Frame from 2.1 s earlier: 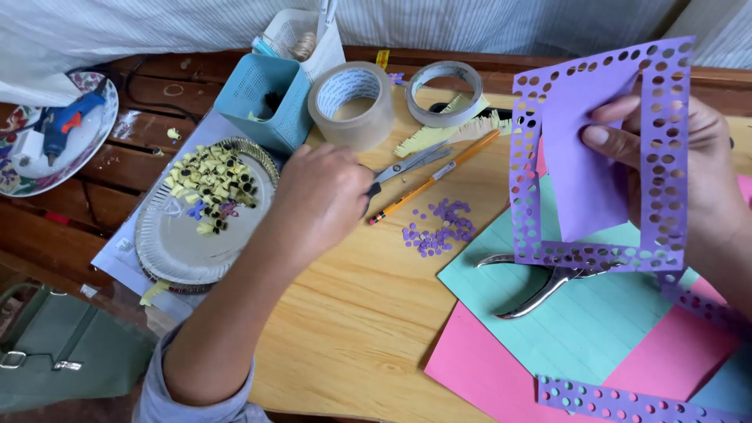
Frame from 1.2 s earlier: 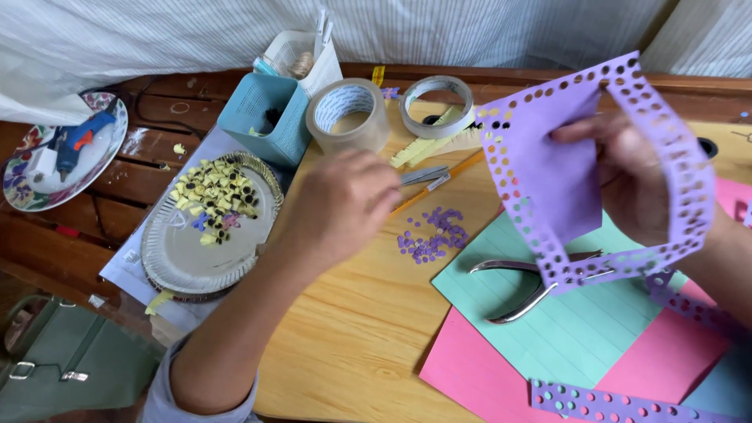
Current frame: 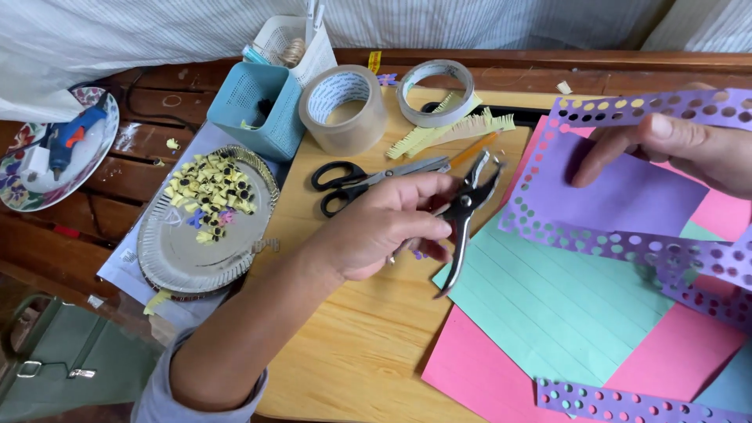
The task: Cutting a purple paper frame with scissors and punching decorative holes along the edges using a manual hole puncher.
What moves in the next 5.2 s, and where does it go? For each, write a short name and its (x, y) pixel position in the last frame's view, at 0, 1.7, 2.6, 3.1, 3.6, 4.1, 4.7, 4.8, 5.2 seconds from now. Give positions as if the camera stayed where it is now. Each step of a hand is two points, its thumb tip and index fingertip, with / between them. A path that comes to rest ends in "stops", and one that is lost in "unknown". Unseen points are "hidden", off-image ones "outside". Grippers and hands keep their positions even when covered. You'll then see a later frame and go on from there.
purple paper with hole-punched border: (629, 190) (591, 261) (590, 237) (578, 252) (576, 252) (574, 250) (568, 253) (566, 256) (561, 247)
metal hole puncher: (465, 204) (479, 236) (451, 198) (421, 187) (426, 168) (354, 111) (424, 195) (418, 196) (420, 209)
left hand: (450, 229)/(477, 201) (451, 223)/(472, 191) (429, 220)/(435, 212) (403, 200)/(420, 221) (407, 195)/(437, 194) (362, 121)/(369, 131) (394, 223)/(407, 193) (398, 219)/(410, 208) (400, 223)/(429, 187)
right hand: (638, 119)/(582, 185) (659, 214)/(626, 223) (542, 229)/(530, 215) (538, 250)/(516, 235) (538, 249)/(520, 236) (539, 246)/(516, 236) (540, 249)/(508, 238) (539, 252)/(509, 241) (542, 249)/(506, 235)

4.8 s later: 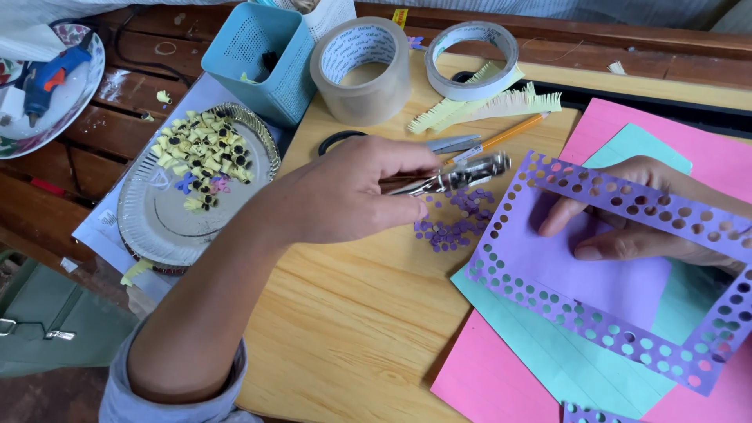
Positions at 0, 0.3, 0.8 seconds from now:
purple paper with hole-punched border: (613, 264) (610, 254) (606, 251)
metal hole puncher: (449, 179) (449, 195) (445, 184)
left hand: (425, 204)/(438, 193) (426, 209)/(463, 169) (406, 184)/(440, 161)
right hand: (580, 256)/(544, 240) (584, 254)/(544, 233) (582, 245)/(537, 225)

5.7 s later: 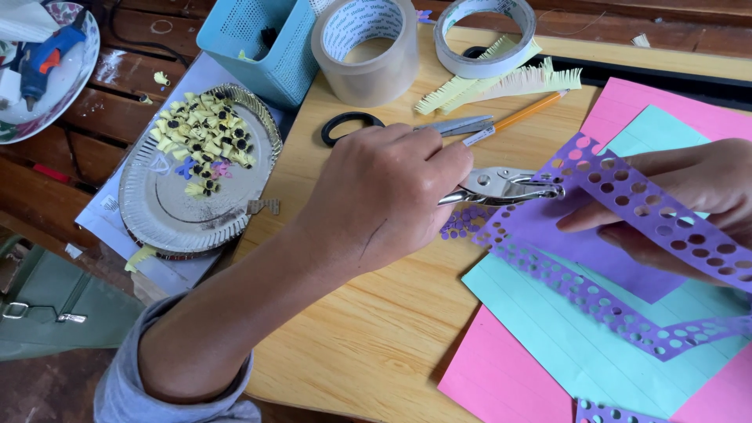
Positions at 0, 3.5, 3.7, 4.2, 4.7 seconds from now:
left hand: (430, 174)/(437, 179) (445, 178)/(451, 183) (434, 179)/(449, 181) (433, 177)/(450, 184) (423, 181)/(448, 177)

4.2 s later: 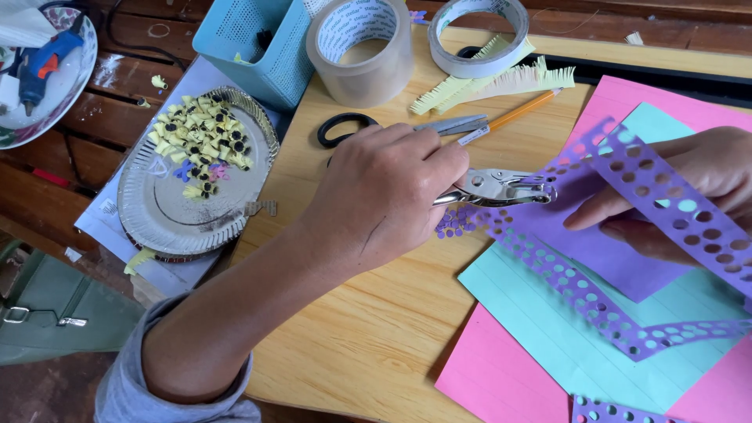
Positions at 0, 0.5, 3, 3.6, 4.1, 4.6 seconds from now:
left hand: (428, 174)/(445, 181) (418, 179)/(443, 174) (412, 179)/(433, 171) (431, 187)/(441, 183) (436, 183)/(446, 189) (428, 176)/(439, 186)

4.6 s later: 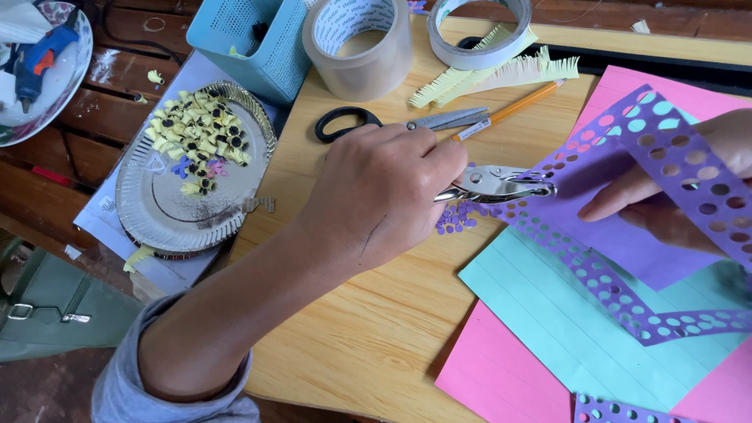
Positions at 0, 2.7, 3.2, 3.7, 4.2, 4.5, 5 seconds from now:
purple paper with hole-punched border: (640, 216) hidden hidden hidden (653, 175) (680, 139) (668, 141)
metal hole puncher: (478, 183) (478, 190) (478, 183) (474, 187) (454, 154) (509, 234) (544, 297)
left hand: (427, 168)/(438, 178) (450, 164)/(434, 186) (430, 171)/(438, 181) (423, 178)/(439, 177) (413, 176)/(415, 164) (504, 252)/(489, 213) (556, 292)/(530, 234)

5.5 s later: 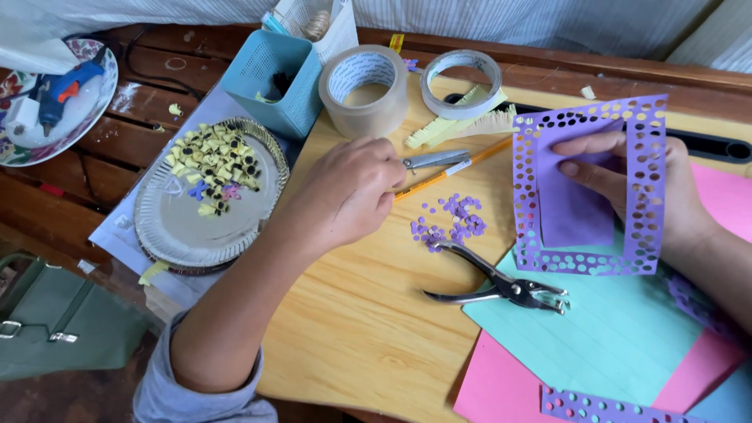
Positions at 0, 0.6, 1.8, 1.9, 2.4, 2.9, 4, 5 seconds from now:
purple paper with hole-punched border: (585, 190) (583, 190) (625, 162) (626, 155) (662, 156) (620, 182) (580, 210) (597, 208)
black-handled scissors: (404, 165) (390, 163) (398, 131) (406, 114) (466, 155) (494, 177) (501, 184) (476, 182)
left hand: (385, 188)/(384, 193) (375, 187)/(373, 170) (357, 161)/(361, 146) (384, 163)/(377, 124) (424, 205)/(451, 139) (451, 229)/(483, 161) (470, 239)/(497, 163) (422, 218)/(469, 166)
right hand: (564, 165)/(559, 146) (561, 166)/(554, 154) (658, 138)/(592, 118) (623, 142)/(614, 111) (649, 147)/(675, 98) (600, 181)/(618, 139) (553, 214)/(558, 175) (593, 201)/(561, 185)

